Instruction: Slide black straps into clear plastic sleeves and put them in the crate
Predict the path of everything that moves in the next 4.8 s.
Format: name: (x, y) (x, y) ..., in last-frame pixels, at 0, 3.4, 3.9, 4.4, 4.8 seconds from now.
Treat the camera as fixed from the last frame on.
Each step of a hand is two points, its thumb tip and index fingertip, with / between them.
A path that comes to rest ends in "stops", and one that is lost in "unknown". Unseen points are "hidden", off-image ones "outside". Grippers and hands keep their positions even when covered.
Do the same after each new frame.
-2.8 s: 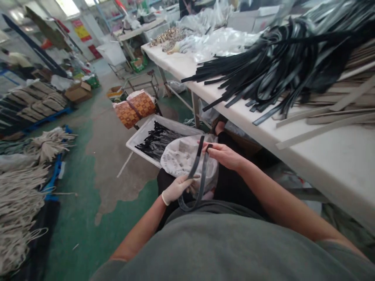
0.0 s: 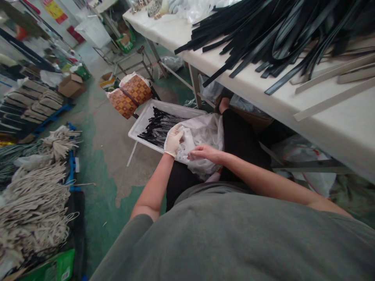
bunch of black straps: hidden (253, 97) (275, 110) (316, 135) (202, 156)
clear plastic sleeve: (187, 143) hidden hidden (194, 156) (184, 161)
right hand: (189, 153)/(188, 155) (270, 95)/(271, 95) unknown

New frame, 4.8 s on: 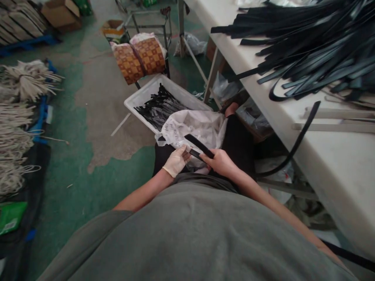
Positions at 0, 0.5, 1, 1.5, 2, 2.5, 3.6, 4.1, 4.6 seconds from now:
bunch of black straps: (204, 148) (193, 142) (192, 148) (185, 145) (194, 154) (196, 155) (280, 198) (290, 153) (259, 121)
clear plastic sleeve: (183, 148) (167, 143) (152, 147) (161, 143) (163, 145) (170, 146) (191, 163) (188, 176) (200, 181)
black strap: (197, 155) (187, 153) (180, 157) (180, 153) (185, 158) (189, 158) (199, 167) (194, 181) (202, 181)
left hand: (185, 144)/(186, 148) (175, 145)/(174, 148) (171, 151)/(173, 153) (177, 149)/(179, 151) (174, 147)/(176, 149) (180, 148)/(181, 151) (143, 131)/(147, 127) (188, 129)/(193, 128) (226, 155)/(225, 157)
right hand: (200, 155)/(207, 163) (191, 156)/(196, 162) (187, 159)/(195, 166) (188, 157)/(195, 165) (190, 158)/(196, 166) (195, 162)/(201, 168) (246, 184)/(238, 181) (259, 149)/(250, 150) (235, 133)/(228, 136)

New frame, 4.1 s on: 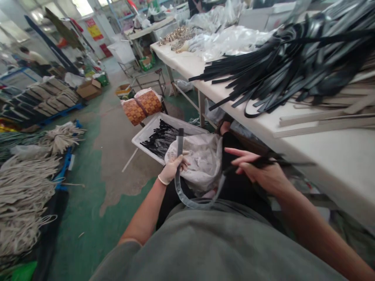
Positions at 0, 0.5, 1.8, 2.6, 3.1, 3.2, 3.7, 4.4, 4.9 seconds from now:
bunch of black straps: (264, 162) (233, 139) (229, 125) (238, 139) (210, 151) (213, 155) (215, 164) (206, 152) (221, 160)
clear plastic sleeve: (187, 201) (198, 203) (172, 120) hidden hidden hidden hidden hidden hidden
black strap: (193, 205) (200, 203) (173, 120) hidden hidden hidden hidden hidden hidden
clear plastic sleeve: hidden hidden hidden (188, 146) (194, 149) (191, 146) (188, 148) (204, 169) (198, 157)
left hand: (182, 155)/(188, 154) (217, 173)/(220, 176) (157, 117)/(159, 122) (184, 143)/(190, 141) (188, 138)/(193, 137) (182, 135)/(188, 133) (172, 131)/(176, 129) (208, 169)/(208, 173) (200, 158)/(197, 163)
right hand: (238, 163)/(234, 165) (217, 153)/(215, 156) (222, 127)/(223, 124) (226, 148)/(221, 149) (202, 165)/(202, 168) (206, 172)/(206, 175) (212, 180)/(211, 187) (202, 163)/(201, 166) (221, 170)/(218, 183)

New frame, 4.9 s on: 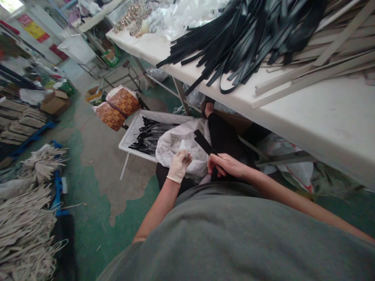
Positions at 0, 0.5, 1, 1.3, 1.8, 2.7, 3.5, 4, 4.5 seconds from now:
bunch of black straps: (206, 145) (203, 157) (203, 158) (201, 153) (195, 158) (174, 169) (187, 167) (186, 164) (182, 178)
clear plastic sleeve: (185, 148) (186, 145) (186, 146) (189, 150) (164, 157) (150, 182) (151, 181) (156, 176) (158, 178)
black strap: hidden hidden hidden (199, 160) (187, 162) (173, 180) (180, 176) (180, 171) (171, 175)
left hand: (187, 149)/(185, 154) (187, 146)/(189, 148) (190, 147)/(190, 151) (199, 155)/(197, 158) (181, 160)/(181, 164) (166, 179)/(167, 181) (170, 177)/(172, 178) (172, 170)/(171, 174) (180, 176)/(181, 174)
right hand: (207, 156)/(208, 169) (207, 168)/(213, 181) (207, 168)/(212, 181) (203, 164)/(207, 179) (199, 167)/(206, 173) (181, 178)/(192, 182) (188, 175)/(197, 179) (187, 172)/(195, 177) (188, 174)/(177, 178)

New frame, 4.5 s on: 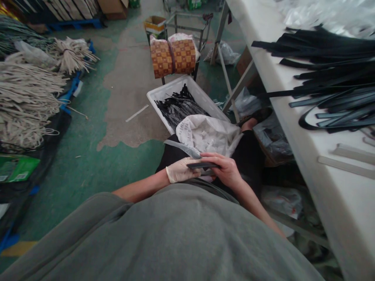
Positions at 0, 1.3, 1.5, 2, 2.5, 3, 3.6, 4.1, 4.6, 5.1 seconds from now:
bunch of black straps: (204, 165) (254, 132) (254, 142) (282, 156) (272, 108) (258, 158) (218, 154) (230, 142) (225, 154) (212, 150)
clear plastic sleeve: (182, 148) (205, 181) (216, 177) (195, 158) hidden hidden hidden hidden hidden hidden
black strap: (195, 155) (209, 183) (219, 176) (205, 161) hidden hidden hidden hidden hidden hidden
clear plastic sleeve: hidden hidden hidden hidden hidden hidden (202, 161) (214, 162) (186, 99) (209, 161)
right hand: (211, 166)/(201, 161) (239, 141)/(235, 143) (244, 143)/(243, 149) (273, 155)/(270, 158) (268, 114)/(264, 118) (249, 157)/(242, 157) (214, 159)/(207, 167) (217, 151)/(216, 153) (213, 167)/(208, 167) (204, 172)/(203, 165)

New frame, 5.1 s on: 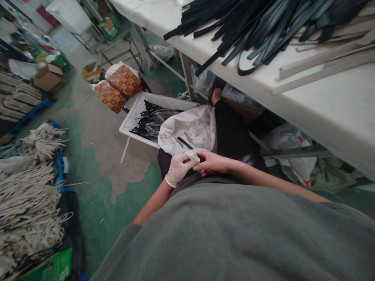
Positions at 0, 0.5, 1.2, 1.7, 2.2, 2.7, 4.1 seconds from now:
bunch of black straps: (189, 146) (205, 149) (183, 156) (177, 160) (177, 160) (184, 157) (220, 144)
clear plastic sleeve: (192, 157) (171, 149) (150, 153) (131, 176) (146, 168) (158, 162) (181, 182)
black strap: (198, 160) (192, 156) (176, 158) (171, 168) (174, 165) (180, 162) (190, 183)
left hand: (198, 160)/(196, 157) (170, 144)/(175, 147) (160, 152)/(163, 152) (152, 167)/(157, 166) (163, 161)/(169, 160) (170, 158)/(175, 157) (154, 145)/(158, 141)
right hand: (193, 169)/(190, 163) (203, 160)/(209, 165) (188, 163)/(194, 167) (177, 166)/(186, 170) (182, 164)/(192, 169) (184, 163)/(188, 165) (211, 147)/(211, 152)

